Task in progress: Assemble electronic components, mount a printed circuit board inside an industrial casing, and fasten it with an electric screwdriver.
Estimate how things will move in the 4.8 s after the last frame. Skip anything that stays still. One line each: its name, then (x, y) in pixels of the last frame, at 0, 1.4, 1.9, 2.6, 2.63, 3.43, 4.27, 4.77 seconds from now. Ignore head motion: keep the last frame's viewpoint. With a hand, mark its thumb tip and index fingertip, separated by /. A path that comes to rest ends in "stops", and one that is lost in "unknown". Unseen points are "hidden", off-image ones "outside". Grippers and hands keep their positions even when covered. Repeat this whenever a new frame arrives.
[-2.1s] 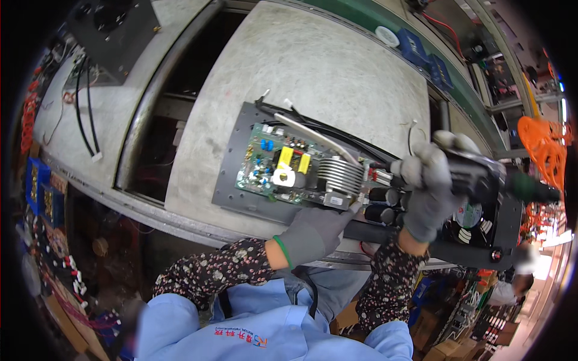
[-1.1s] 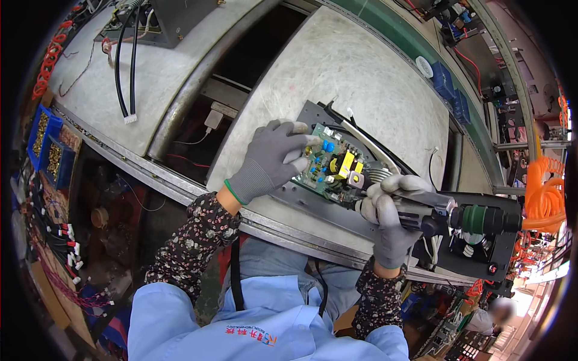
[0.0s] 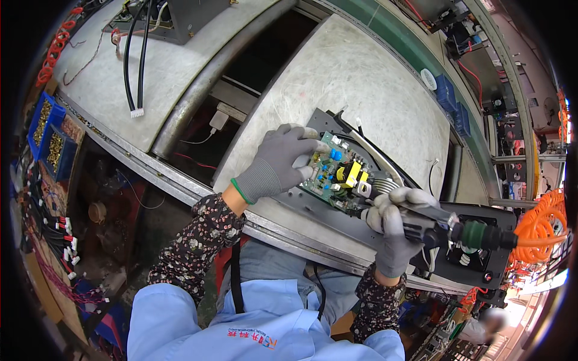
silver and green pneumatic screwdriver: (429, 227) (419, 196) (453, 263) (445, 283) (455, 283) (457, 179) (422, 293) hidden
left hand: (310, 168)/(323, 147) (310, 167)/(323, 142) (306, 165)/(318, 138) (297, 163)/(313, 133) (297, 162)/(313, 133) (297, 164)/(312, 130) (359, 95)/(358, 74) (420, 94)/(419, 67)
right hand: (390, 208)/(416, 190) (346, 176)/(381, 148) (427, 247)/(458, 228) (414, 264)/(442, 255) (425, 267)/(454, 258) (430, 159)/(449, 147) (400, 279)/(417, 274) (418, 275)/(423, 265)

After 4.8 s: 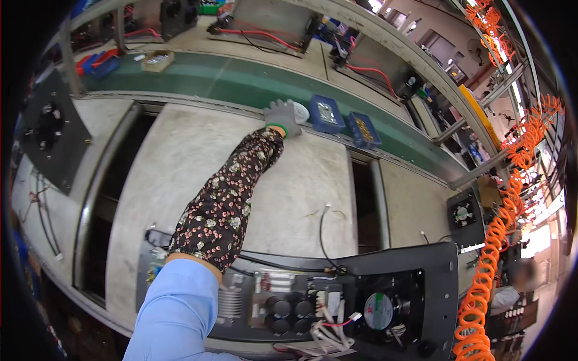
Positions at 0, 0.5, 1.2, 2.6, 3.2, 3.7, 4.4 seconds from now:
silver and green pneumatic screwdriver: hidden hidden outside outside outside (312, 354) (309, 328)
small round white dish of screws: (299, 113) (294, 117) outside (254, 354) (255, 355) (256, 350) (256, 349)
left hand: (298, 133)/(287, 104) (297, 131)/(284, 99) outside/(193, 326) outside/(247, 332) outside/(248, 333) outside/(253, 337) outside/(253, 336)
right hand: (339, 347)/(345, 334) (333, 337)/(345, 325) outside (266, 355)/(281, 343) (263, 354)/(276, 346) (273, 340)/(294, 317) (268, 313)/(291, 292)

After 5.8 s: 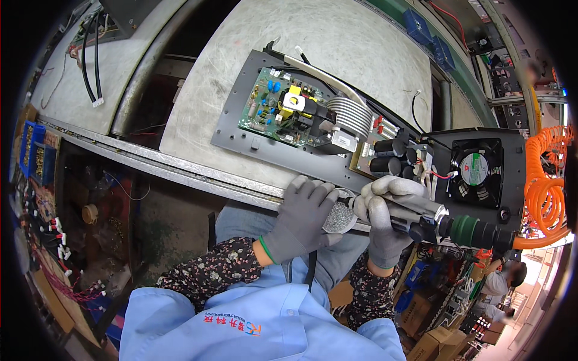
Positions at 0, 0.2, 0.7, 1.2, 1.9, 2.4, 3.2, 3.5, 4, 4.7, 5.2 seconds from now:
silver and green pneumatic screwdriver: (414, 217) (411, 224) (473, 218) (463, 199) (466, 211) (467, 203) (464, 194) (450, 203) (481, 263) (476, 267) (445, 279)
small round white dish of screws: (339, 215) (340, 215) (353, 211) (366, 207) (361, 206) (363, 199) (362, 214) (363, 215) (363, 217) (351, 220) (354, 233)
right hand: (368, 201)/(393, 182) (363, 206)/(386, 190) (453, 192)/(470, 181) (449, 176)/(463, 169) (452, 185)/(470, 175) (448, 180)/(465, 172) (445, 169)/(461, 165) (432, 182)/(451, 173) (498, 268)/(499, 263) (496, 276)/(506, 257) (440, 283)/(455, 260)

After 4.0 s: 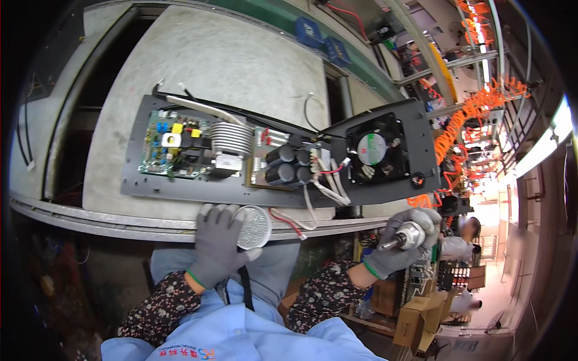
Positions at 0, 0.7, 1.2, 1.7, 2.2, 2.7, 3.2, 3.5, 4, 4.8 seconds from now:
silver and green pneumatic screwdriver: (415, 233) (409, 239) (380, 260) (383, 272) (373, 278) (344, 292) (335, 293) (363, 263) (341, 239) (338, 248)
small round white dish of screws: (252, 227) (253, 226) (250, 228) (114, 211) (103, 184) (119, 202) stops
blue-handled manual screwdriver: hidden hidden hidden hidden hidden hidden (422, 254) (422, 254) (417, 244) (433, 270)
left hand: (256, 251)/(242, 212) (258, 250)/(246, 212) (253, 249)/(244, 211) (126, 225)/(100, 196) (91, 188)/(71, 162) (302, 293)/(300, 271) (355, 272)/(348, 268) (369, 252)/(362, 248) (343, 250)/(343, 240) (341, 259)/(341, 253)
right hand: (436, 231)/(436, 226) (435, 239)/(440, 219) (374, 265)/(384, 240) (377, 275)/(386, 255) (355, 286)/(364, 264) (343, 305)/(357, 286) (323, 277)/(344, 273) (347, 272)/(348, 271) (404, 247)/(401, 249) (417, 286)/(419, 284)

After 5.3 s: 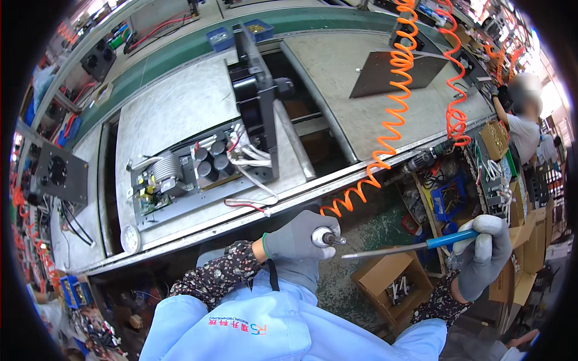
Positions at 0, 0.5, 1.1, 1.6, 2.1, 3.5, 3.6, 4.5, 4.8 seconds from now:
silver and green pneumatic screwdriver: (323, 237) (311, 238) (315, 224) (303, 225) (296, 228) (161, 278) (163, 273) (217, 201) (190, 214)
small round white dish of screws: (131, 239) (131, 239) (131, 239) (131, 239) (131, 239) (131, 239) (131, 239) (166, 247) (213, 234)
blue-handled manual screwdriver: (424, 245) (359, 253) (396, 198) (489, 208) (476, 172) hidden hidden hidden hidden
left hand: (331, 253)/(332, 240) (319, 254)/(319, 241) (325, 239)/(323, 231) (316, 235)/(315, 227) (303, 234)/(302, 224) (151, 262)/(162, 253) (156, 259)/(170, 254) (183, 257)/(153, 231) (230, 250)/(206, 216)
right hand: (486, 235)/(477, 218) (470, 246)/(468, 226) (414, 222)/(408, 212) (488, 223)/(487, 221) (473, 184)/(485, 189) (163, 299)/(155, 282) (163, 294)/(154, 276) (205, 211)/(201, 194) (191, 224)/(186, 193)

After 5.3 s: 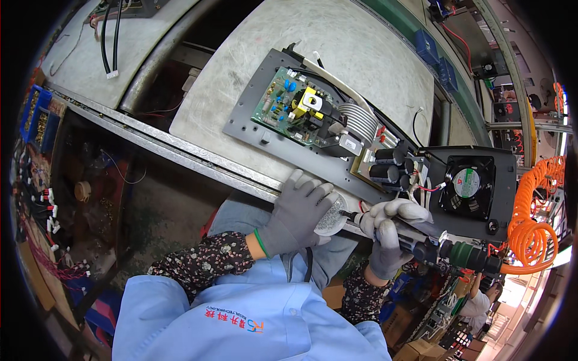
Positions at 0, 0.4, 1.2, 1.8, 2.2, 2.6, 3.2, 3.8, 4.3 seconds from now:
silver and green pneumatic screwdriver: (417, 238) (414, 237) (464, 243) (455, 212) (455, 212) (428, 256) (415, 242) (409, 248) (468, 142)
right hand: (384, 224)/(406, 207) (379, 222)/(401, 206) (447, 223)/(466, 213) (443, 190)/(455, 183) (442, 190)/(454, 184) (406, 239)/(427, 228) (387, 226)/(409, 215) (373, 231)/(396, 221) (448, 115)/(456, 105)

